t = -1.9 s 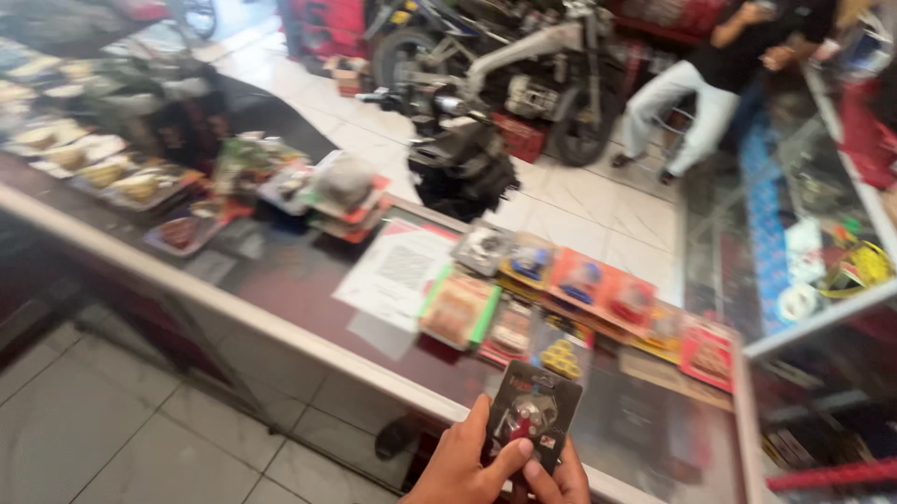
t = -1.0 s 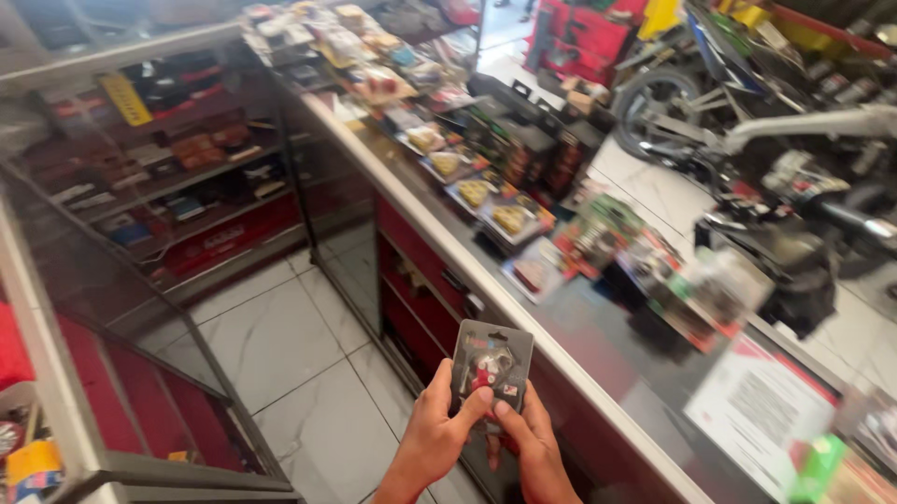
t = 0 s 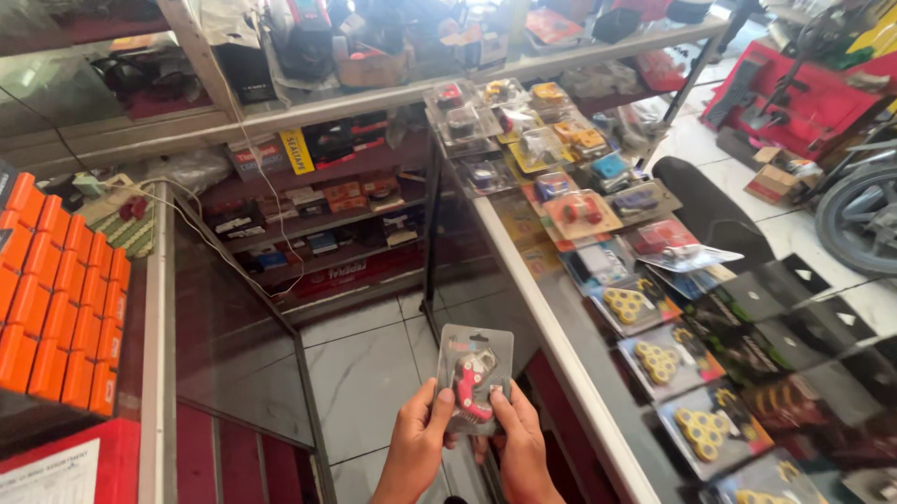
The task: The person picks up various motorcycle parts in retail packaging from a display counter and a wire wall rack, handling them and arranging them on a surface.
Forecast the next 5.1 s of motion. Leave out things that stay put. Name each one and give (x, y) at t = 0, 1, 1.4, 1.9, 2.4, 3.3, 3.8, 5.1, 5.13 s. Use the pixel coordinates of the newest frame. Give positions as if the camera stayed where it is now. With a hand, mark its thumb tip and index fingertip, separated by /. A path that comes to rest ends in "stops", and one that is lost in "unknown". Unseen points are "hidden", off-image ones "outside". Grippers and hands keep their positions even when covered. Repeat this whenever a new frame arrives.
grey blister pack with red hook: (472, 378) (443, 224) (477, 190) (482, 180) (487, 176) (487, 180) hidden hidden hidden
left hand: (449, 390)/(458, 404) (417, 199)/(418, 215) (450, 172)/(453, 183) (456, 164)/(456, 176) (457, 166)/(461, 175) (456, 218)/(453, 224) (482, 342)/(487, 342) outside outside
right hand: (496, 391)/(476, 381) (450, 233)/(434, 249) (479, 195)/(461, 204) (476, 187)/(466, 200) (478, 184)/(464, 196) (474, 223)/(461, 226) (500, 369)/(496, 361) outside outside

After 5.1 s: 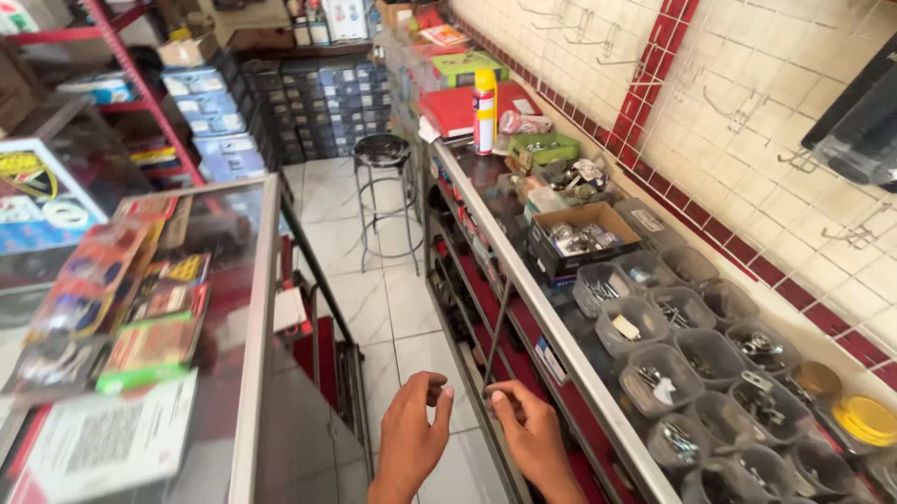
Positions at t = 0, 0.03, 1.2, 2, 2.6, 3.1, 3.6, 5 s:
left hand: (449, 389)/(440, 385) (449, 383)/(440, 378) (454, 222)/(450, 205) (409, 126)/(408, 111) (437, 52)/(439, 36) (445, 21)/(451, 0) outside outside
right hand: (495, 393)/(490, 395) (494, 386)/(490, 385) (466, 221)/(471, 204) (417, 117)/(423, 104) (434, 30)/(440, 16) (443, 6)/outside outside outside

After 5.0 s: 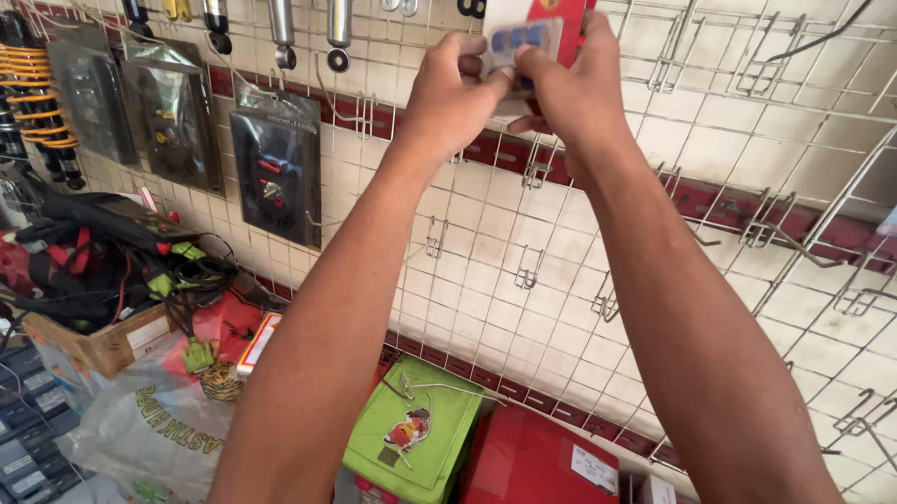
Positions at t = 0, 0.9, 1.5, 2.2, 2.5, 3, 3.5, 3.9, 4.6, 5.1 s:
red and white pack of blue rollers: (533, 39) (523, 29) (494, 9) outside (505, 30) (434, 216) (362, 483) outside outside hidden
left hand: (506, 73)/(489, 45) (450, 35)/(495, 43) (442, 44)/(498, 31) (463, 43)/(515, 60) (446, 39)/(509, 74) (426, 276)/(435, 248) outside/(358, 497) outside outside unknown
right hand: (525, 50)/(550, 29) outside outside outside (534, 47)/(543, 30) (461, 278)/(472, 241) outside/(390, 469) outside outside unknown

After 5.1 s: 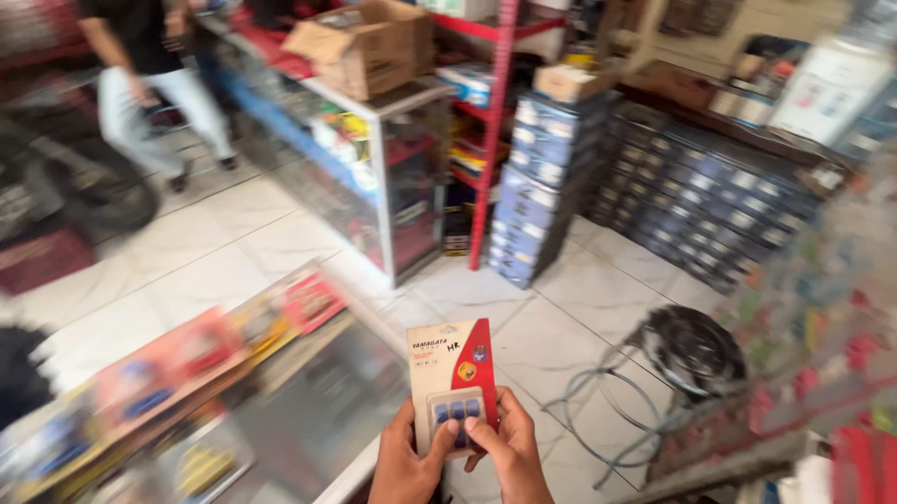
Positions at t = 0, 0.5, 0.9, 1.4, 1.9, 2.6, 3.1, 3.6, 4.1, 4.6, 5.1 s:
red and white pack of blue rollers: (453, 388) outside outside outside hidden hidden hidden hidden hidden hidden hidden
left hand: (454, 422)/(447, 397) outside outside outside unknown
right hand: (472, 418)/(473, 398) outside outside outside unknown

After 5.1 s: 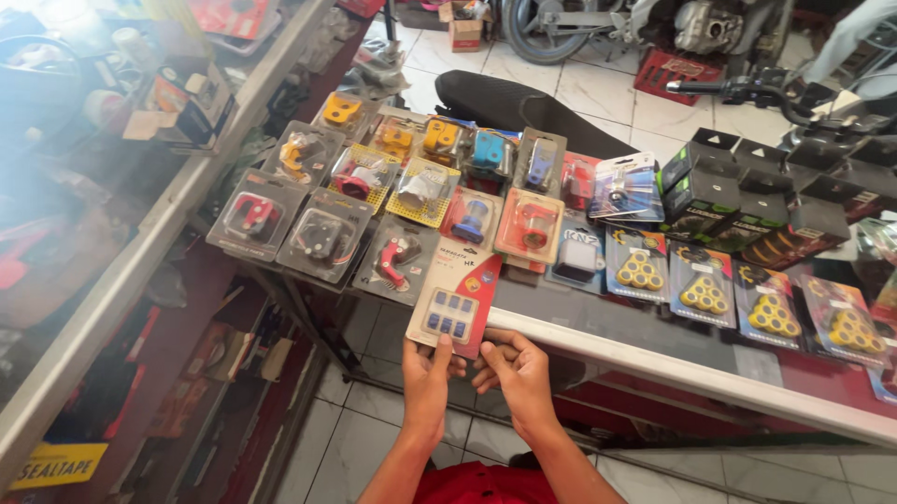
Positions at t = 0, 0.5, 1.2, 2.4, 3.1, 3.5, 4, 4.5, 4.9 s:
left hand: (445, 336)/(440, 324) (431, 345)/(434, 330) (611, 400)/(611, 392) outside outside outside outside outside outside
right hand: (485, 345)/(480, 338) (498, 359)/(493, 347) (636, 407)/(629, 392) outside outside outside outside outside unknown

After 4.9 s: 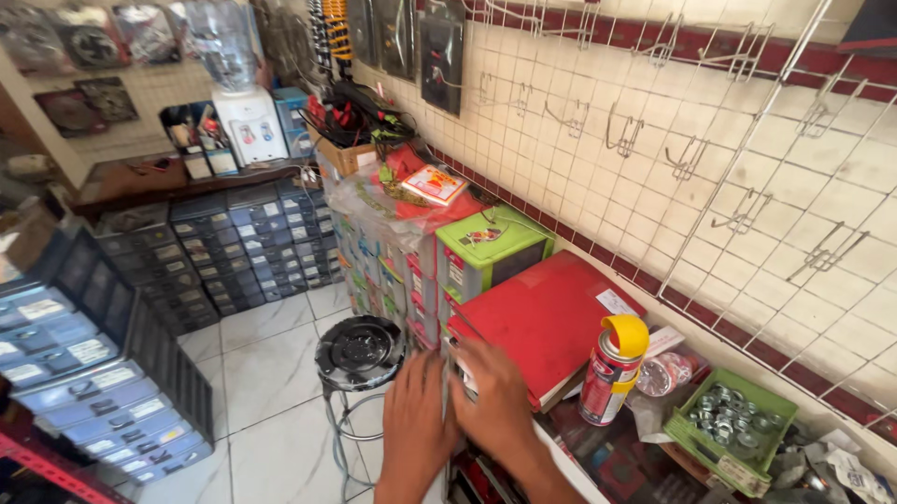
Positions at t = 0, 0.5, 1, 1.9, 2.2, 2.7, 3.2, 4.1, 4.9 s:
left hand: (445, 401)/(438, 358) (465, 174)/(459, 134) (511, 85)/(510, 39) outside outside outside outside outside outside
right hand: (452, 376)/(452, 349) (481, 141)/(491, 123) (534, 31)/(541, 18) outside outside outside outside outside outside

